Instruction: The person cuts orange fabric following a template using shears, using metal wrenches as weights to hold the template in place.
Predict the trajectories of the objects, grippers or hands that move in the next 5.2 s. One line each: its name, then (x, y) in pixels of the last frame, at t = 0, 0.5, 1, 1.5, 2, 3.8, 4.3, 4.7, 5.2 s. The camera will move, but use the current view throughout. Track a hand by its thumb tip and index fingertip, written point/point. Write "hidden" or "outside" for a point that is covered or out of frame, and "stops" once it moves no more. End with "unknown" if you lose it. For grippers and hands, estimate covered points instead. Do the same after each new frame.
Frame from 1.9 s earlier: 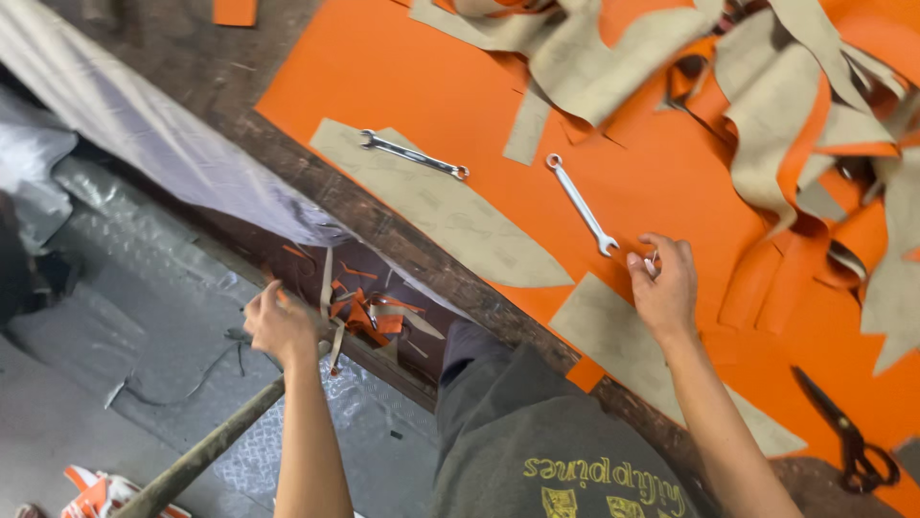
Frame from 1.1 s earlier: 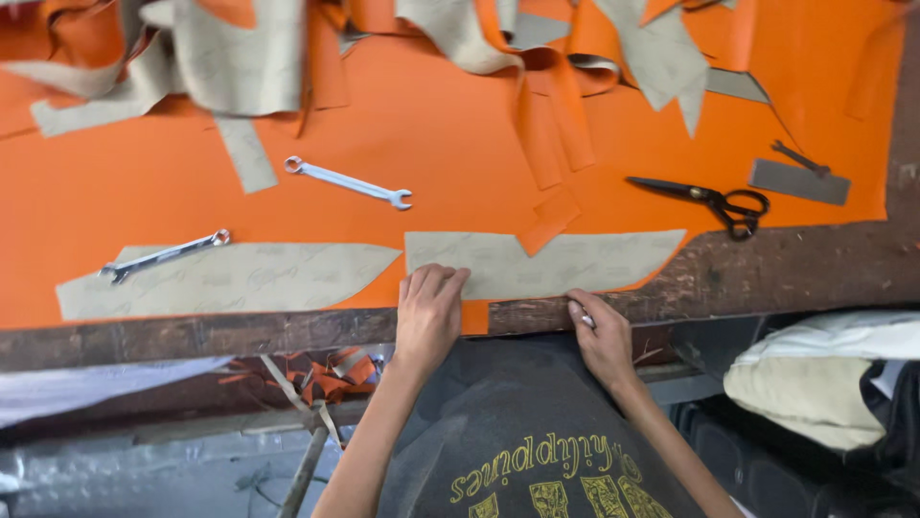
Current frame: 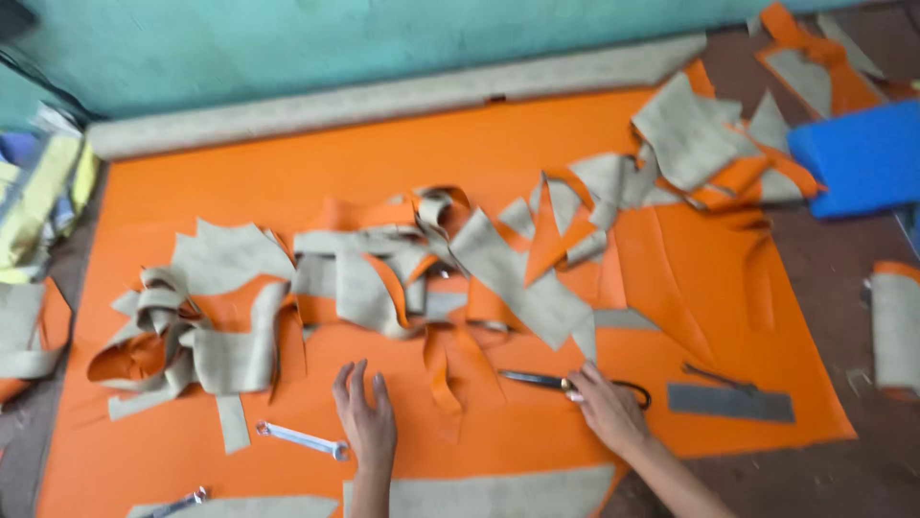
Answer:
light silver combination wrench: (303, 439) (303, 439) (303, 439) (303, 439) (303, 439) (303, 439) (337, 474) outside outside
black tailor shears: (566, 384) outside stops
white marking pen: (575, 396) (595, 253) (601, 281) (607, 310) (612, 250) (653, 477) outside outside outside
pile of orange and beige fabric scraps: (388, 281) (388, 281) (388, 281) (388, 281) (411, 202) (400, 400) stops
beige-backed fabric roll: (402, 98) (402, 98) (382, 63) (432, 23) (432, 23) hidden hidden hidden hidden
left hand: (381, 373)/(366, 358) (324, 174)/(326, 150) (323, 91)/(311, 68) (334, 249)/(304, 224) (366, 237)/(327, 187) unknown
right hand: (576, 387)/(571, 370) (598, 256)/(601, 246) (596, 300)/(605, 299) (596, 320)/(617, 289) (615, 267)/(611, 227) (649, 452)/(649, 438) outside outside (516, 516)/(518, 503)

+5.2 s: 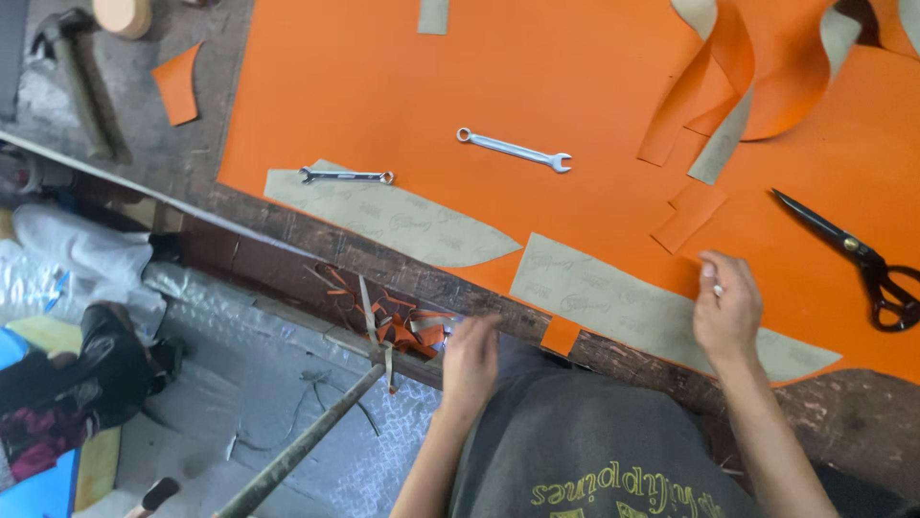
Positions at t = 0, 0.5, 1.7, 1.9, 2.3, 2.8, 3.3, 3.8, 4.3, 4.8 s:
dark chrome combination wrench: (346, 176) (346, 176) (346, 176) (346, 176) (346, 176) (346, 176) (346, 176) (394, 236) (398, 220) (398, 220)
white marking pen: (717, 289) (615, 253) (499, 270) (506, 267) (502, 260) (577, 215) (618, 160) stops
beige notched, pointed template: (391, 216) (391, 216) (436, 247) (442, 247) (450, 253) (466, 256) (500, 260) (473, 252) (492, 254) (498, 251)
left hand: (496, 335)/(500, 321) (487, 370)/(487, 357) (359, 243)/(347, 226) (370, 249)/(350, 230) (410, 268)/(376, 238) (397, 255)/(378, 240) (392, 238)/(367, 233) (426, 247)/(371, 225) (400, 236)/(365, 222) (380, 227)/(369, 229)
right hand: (707, 269)/(704, 260) (613, 247)/(615, 241) (517, 278)/(537, 243) (521, 276)/(541, 242) (528, 267)/(537, 253) (601, 221)/(608, 216) (558, 201)/(554, 175) (478, 237)/(480, 225) (528, 238)/(535, 213) (551, 249)/(558, 242)

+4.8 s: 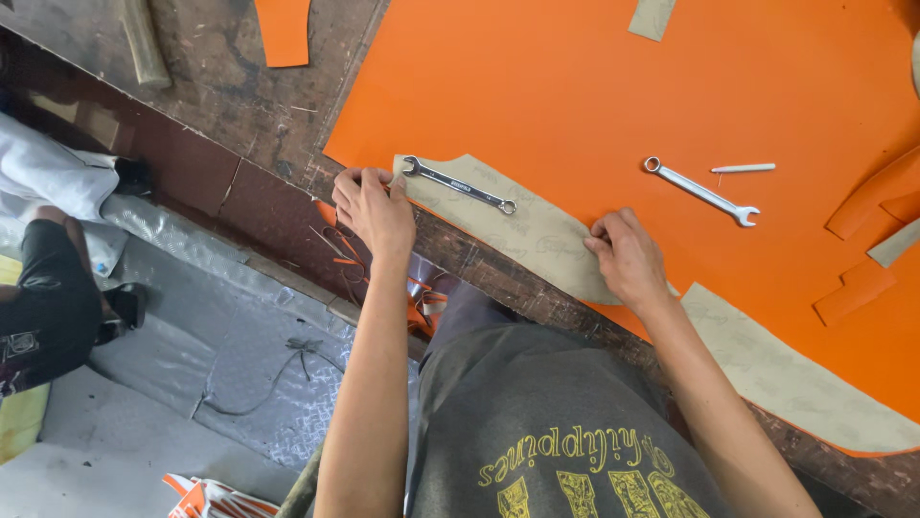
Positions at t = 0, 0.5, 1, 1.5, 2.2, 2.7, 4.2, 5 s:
light silver combination wrench: (700, 191) (700, 191) (700, 191) (700, 191) (700, 191) (674, 174) (707, 282) (707, 282)
beige notched, pointed template: (529, 232) (530, 232) (530, 231) (538, 224) (522, 210) (528, 238) stops
left hand: (403, 180)/(390, 181) (400, 181)/(390, 185) (399, 181)/(386, 180) (507, 242)/(468, 199) (545, 269)/(539, 236) (538, 267)/(539, 230) (575, 321)/(613, 302) (635, 346)/(670, 326)
right hand: (590, 240)/(598, 233) (592, 238)/(600, 234) (592, 239)/(600, 230) (576, 284)/(576, 245) (588, 285)/(586, 246) (685, 202)/(699, 185) (919, 412)/outside outside

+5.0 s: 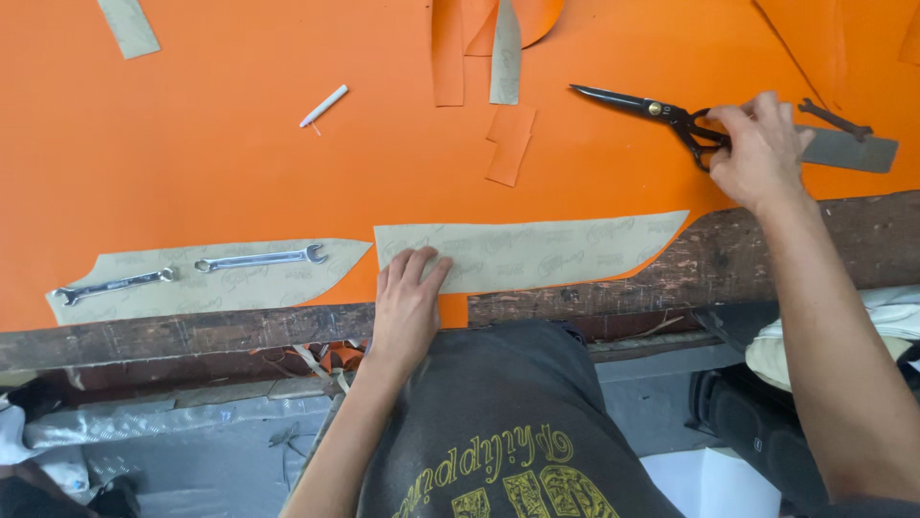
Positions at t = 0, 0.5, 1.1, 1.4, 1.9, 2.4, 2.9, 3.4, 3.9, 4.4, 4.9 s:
black tailor shears: (660, 109) (660, 109) (660, 109) (660, 109) (743, 136) (744, 79) (721, 97) (771, 133) (798, 152) (750, 174) (733, 187)
beige blade-shaped template with square end: (525, 255) (515, 249) (511, 273) (514, 276) (540, 176) stops
left hand: (427, 296)/(444, 261) (437, 299)/(444, 246) (428, 331)/(431, 305) (391, 303)/(386, 279) (469, 284)/(453, 266) (613, 239)/(572, 235) (643, 219)/(564, 233) (596, 180)/(518, 181) (562, 179)/(487, 182) (574, 170)/(482, 179) (570, 174)/(481, 170)
right hand: (722, 159)/(711, 126) (618, 256)/(623, 214) (648, 276)/(669, 244) (676, 271)/(685, 251) (728, 166)/(737, 125) (723, 114)/(721, 73) (725, 96)/(719, 73) (775, 94)/(755, 101) (823, 96)/(800, 104) (804, 105)/(777, 114) (786, 120)/(760, 128)

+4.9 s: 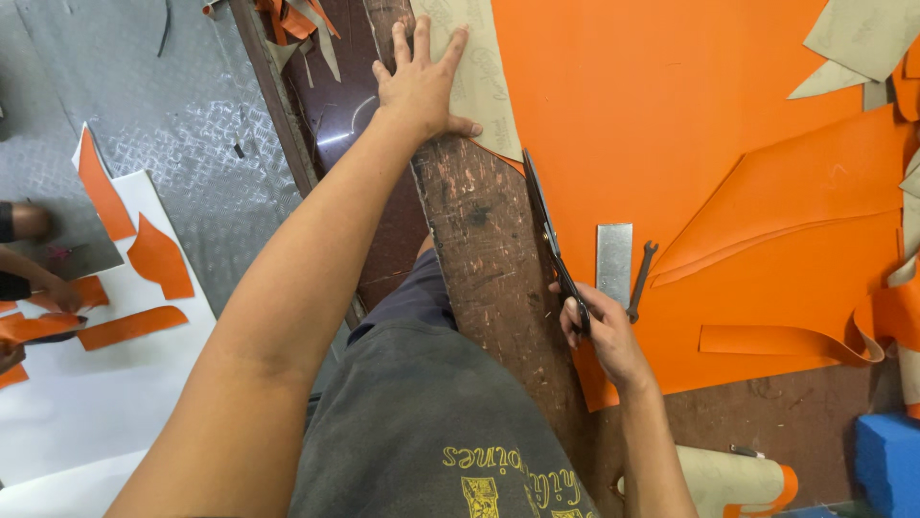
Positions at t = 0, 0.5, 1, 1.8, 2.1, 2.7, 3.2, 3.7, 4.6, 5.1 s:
black tailor shears: (551, 237) (540, 194) (514, 96) (500, 3) (494, 5) outside outside outside outside outside
beige blade-shaped template with square end: (477, 69) (477, 69) (477, 69) (477, 69) (477, 69) (477, 69) outside outside stops
left hand: (475, 141)/(461, 26) (482, 149)/(471, 34) (479, 166)/(463, 51) (475, 78)/outside outside outside outside outside outside outside
right hand: (568, 302)/(552, 291) (554, 261)/(539, 253) (530, 158)/(518, 159) (509, 63)/(500, 70) (505, 72)/(498, 81) (503, 68)/(498, 77) (495, 37)/(492, 51) (493, 21)/(491, 33) outside outside

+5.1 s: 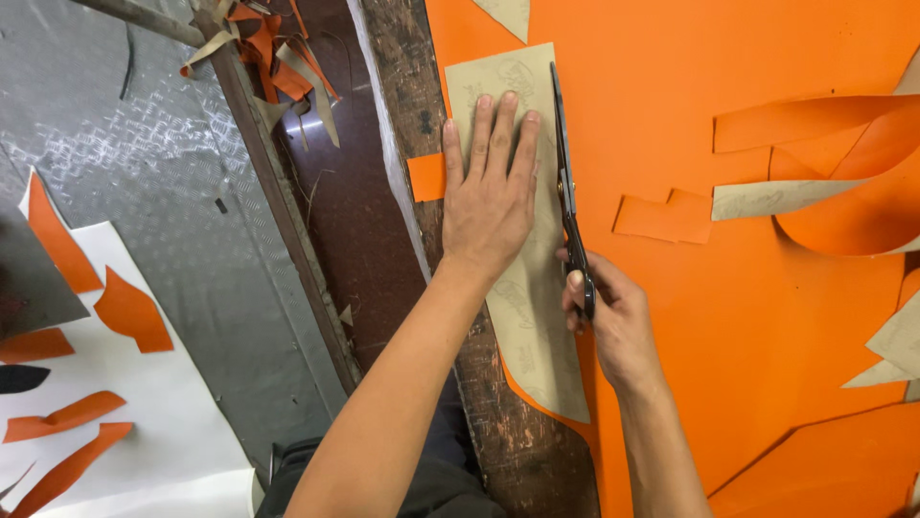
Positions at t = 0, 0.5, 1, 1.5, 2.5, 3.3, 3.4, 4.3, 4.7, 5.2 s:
black tailor shears: (568, 190) (570, 165) (700, 364) (712, 433) (686, 413) stops
beige blade-shaped template with square end: (532, 252) (532, 252) (532, 252) (532, 252) (522, 301) (522, 332) (525, 332) (537, 381) stops
flat gray metal plate: (619, 501) (619, 501) (619, 501) (619, 501) (619, 501) (619, 501) (619, 501) (619, 501) (619, 501) (629, 452)
small black wrench: (680, 505) (680, 505) (680, 505) (680, 505) (680, 505) (680, 505) (680, 505) (680, 505) (647, 490) (628, 446)
left hand: (533, 166)/(530, 110) (531, 165)/(529, 112) (539, 180)/(530, 124) (510, 405)/(512, 361) (506, 414)/(490, 361) (501, 358)/(475, 302) (499, 351)/(477, 289) (505, 356)/(489, 286) (500, 365)/(487, 296) (518, 349)/(503, 273)
right hand: (571, 272)/(560, 258) (576, 248)/(565, 236) (677, 430)/(676, 399) (680, 504)/(713, 489) (549, 490)/(568, 462) (568, 455)/(583, 440) (569, 453)/(581, 436) (575, 452)/(584, 438) outside/(660, 514) (609, 490)/(647, 483)

